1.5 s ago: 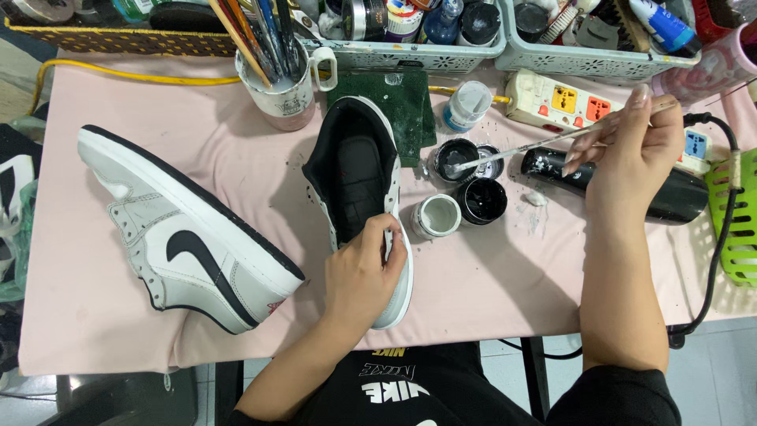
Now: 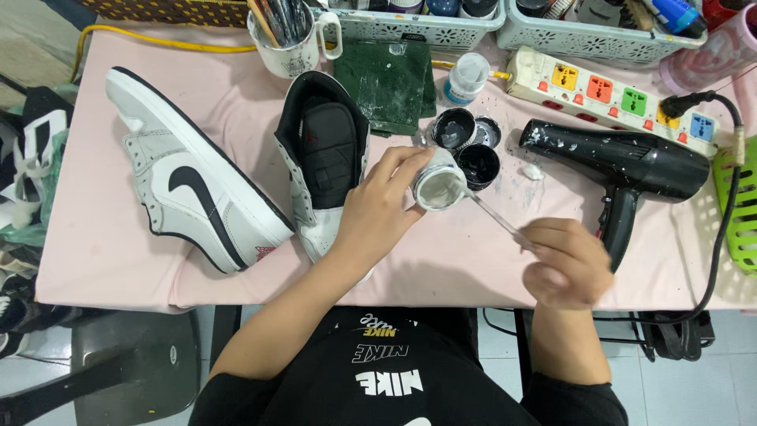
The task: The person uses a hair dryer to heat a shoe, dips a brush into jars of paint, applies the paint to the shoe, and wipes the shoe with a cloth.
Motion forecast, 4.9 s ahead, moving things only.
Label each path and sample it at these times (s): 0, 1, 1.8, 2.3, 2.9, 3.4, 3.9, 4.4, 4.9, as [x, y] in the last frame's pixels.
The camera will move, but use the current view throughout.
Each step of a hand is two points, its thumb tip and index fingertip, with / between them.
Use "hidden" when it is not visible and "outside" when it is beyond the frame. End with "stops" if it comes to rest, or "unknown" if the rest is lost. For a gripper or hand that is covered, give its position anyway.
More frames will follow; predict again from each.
thin long paintbrush: [518, 235] [495, 240] [502, 231] [503, 228] [501, 232] [493, 237] [502, 231] [497, 243] [499, 232]
right hand: [553, 272]/[543, 246] [505, 248]/[506, 240] [505, 235]/[507, 226] [502, 234]/[514, 225] [508, 244]/[508, 233] [494, 249]/[502, 237] [503, 244]/[509, 232] [499, 242]/[506, 235] [535, 260]/[528, 234]

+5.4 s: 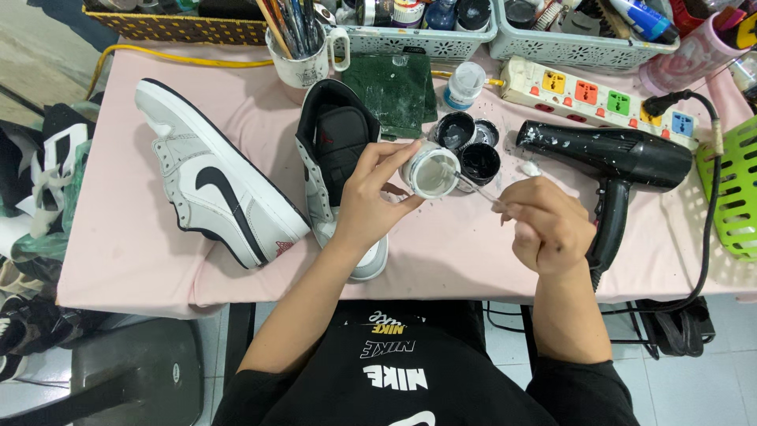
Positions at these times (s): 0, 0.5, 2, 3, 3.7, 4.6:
thin long paintbrush: [499, 205] [536, 186] [544, 180] [499, 130] [530, 107] [498, 140]
small jar of light grey paint: [431, 170] [432, 173] [398, 153] stops
left hand: [426, 196]/[422, 143] [427, 200]/[423, 145] [393, 181]/[385, 136] [391, 180]/[374, 133] stops
right hand: [520, 216]/[517, 207] [617, 192]/[596, 194] [577, 168]/[556, 180] [475, 128]/[482, 131] [522, 101]/[520, 109] [476, 137]/[482, 137]

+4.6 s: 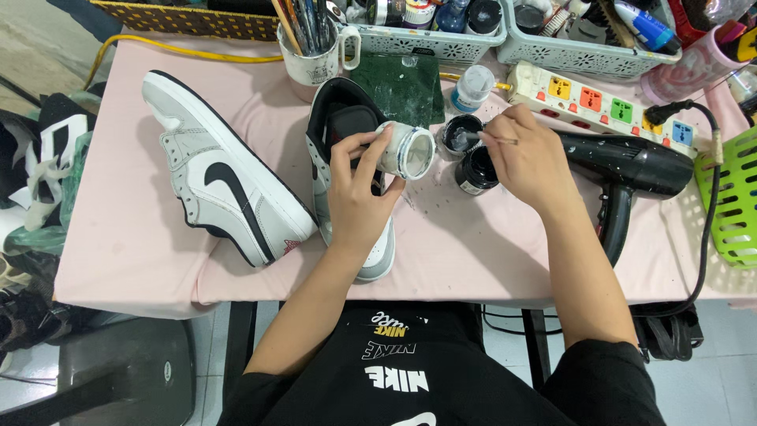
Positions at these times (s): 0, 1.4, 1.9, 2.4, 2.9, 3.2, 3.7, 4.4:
thin long paintbrush: [509, 141] [496, 129] [495, 132] [577, 118] [540, 182] [487, 225] [495, 220] [496, 215]
small jar of light grey paint: [407, 151] [407, 151] [407, 152] [407, 151] [418, 159] [421, 162] stops
left hand: [401, 180]/[390, 131] [402, 180]/[391, 132] [402, 180]/[391, 132] [402, 180]/[390, 130] [416, 185]/[401, 136] [417, 188]/[406, 138] stops
right hand: [487, 137]/[493, 138] [474, 131]/[487, 132] [472, 133]/[485, 133] [609, 101]/[593, 112] [621, 197]/[581, 190] [465, 216]/[470, 208] [463, 210]/[471, 200] [467, 205]/[472, 196]

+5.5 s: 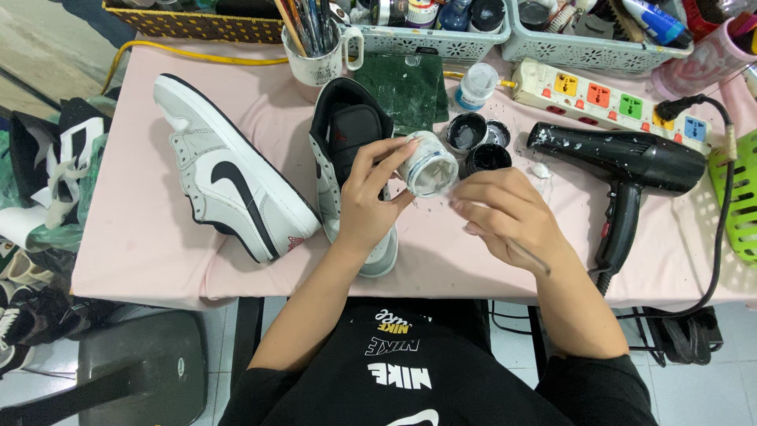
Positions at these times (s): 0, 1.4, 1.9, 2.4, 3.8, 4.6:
thin long paintbrush: [491, 227] [492, 229] [491, 225] [500, 199] [536, 182] [545, 201]
right hand: [460, 221]/[464, 205] [465, 225]/[473, 211] [459, 210]/[466, 197] [471, 194]/[476, 190] [564, 171]/[544, 179] [575, 194]/[558, 202]

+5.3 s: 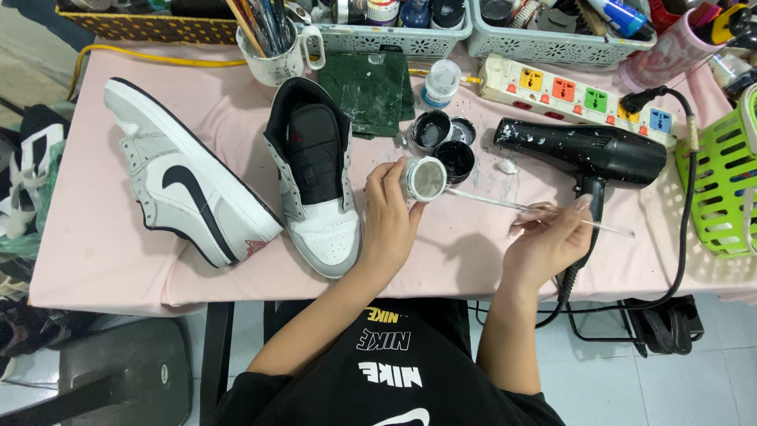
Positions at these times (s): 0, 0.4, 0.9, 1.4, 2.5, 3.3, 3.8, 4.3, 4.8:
grey and white sneaker with black swoosh: [187, 178] [187, 178] [187, 178] [187, 178] [214, 180] [182, 178] stops
grey and white sneaker with black swoosh: [315, 178] [315, 178] [315, 178] [315, 178] [307, 168] [303, 166] [289, 164] [289, 168] [279, 174]
thin long paintbrush: [538, 212] [539, 202] [536, 193] [517, 207] [371, 217] [380, 227] [404, 246] [451, 219] [371, 212]
small jar of light grey paint: [422, 179] [410, 178] [393, 177] stops
left hand: [424, 204]/[401, 159] [421, 200]/[380, 157] [374, 213]/[359, 182] [194, 227]/[138, 229] [219, 246]/[225, 241] [288, 223]/[261, 204] [295, 171]/[289, 185] [270, 183]/[277, 193] [247, 221]/[244, 207]
right hand: [583, 206]/[556, 214] [586, 198]/[564, 205] [568, 208]/[551, 203] [524, 213]/[527, 217] [313, 272]/[353, 238] [313, 272]/[358, 245] [356, 277]/[386, 265] [469, 250]/[446, 225] [315, 268]/[352, 236]

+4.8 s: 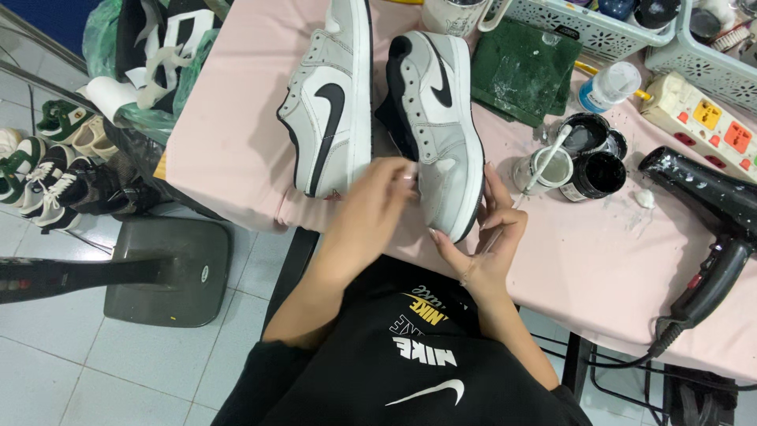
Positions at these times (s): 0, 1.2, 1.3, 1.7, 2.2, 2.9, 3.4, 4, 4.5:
grey and white sneaker with black swoosh: [331, 104] [318, 151] [313, 152] [323, 199] stops
thin long paintbrush: [520, 201] [502, 205] [502, 204] [503, 205] [485, 206] [643, 191] [601, 148] [563, 97] [575, 88]
left hand: [400, 170]/[395, 155] [342, 201]/[328, 172] [346, 204]/[325, 179] [401, 236]/[359, 209] [409, 235]/[362, 213] [426, 224]/[426, 214] [425, 220]/[426, 218] [421, 221]/[419, 207] [421, 222]/[418, 207]
right hand: [437, 236]/[488, 218] [424, 218]/[469, 222] [425, 218]/[469, 222] [428, 216]/[469, 221] [421, 225]/[460, 221] [655, 231]/[637, 210] [570, 142]/[564, 160] [525, 116]/[519, 128] [533, 107]/[527, 125]

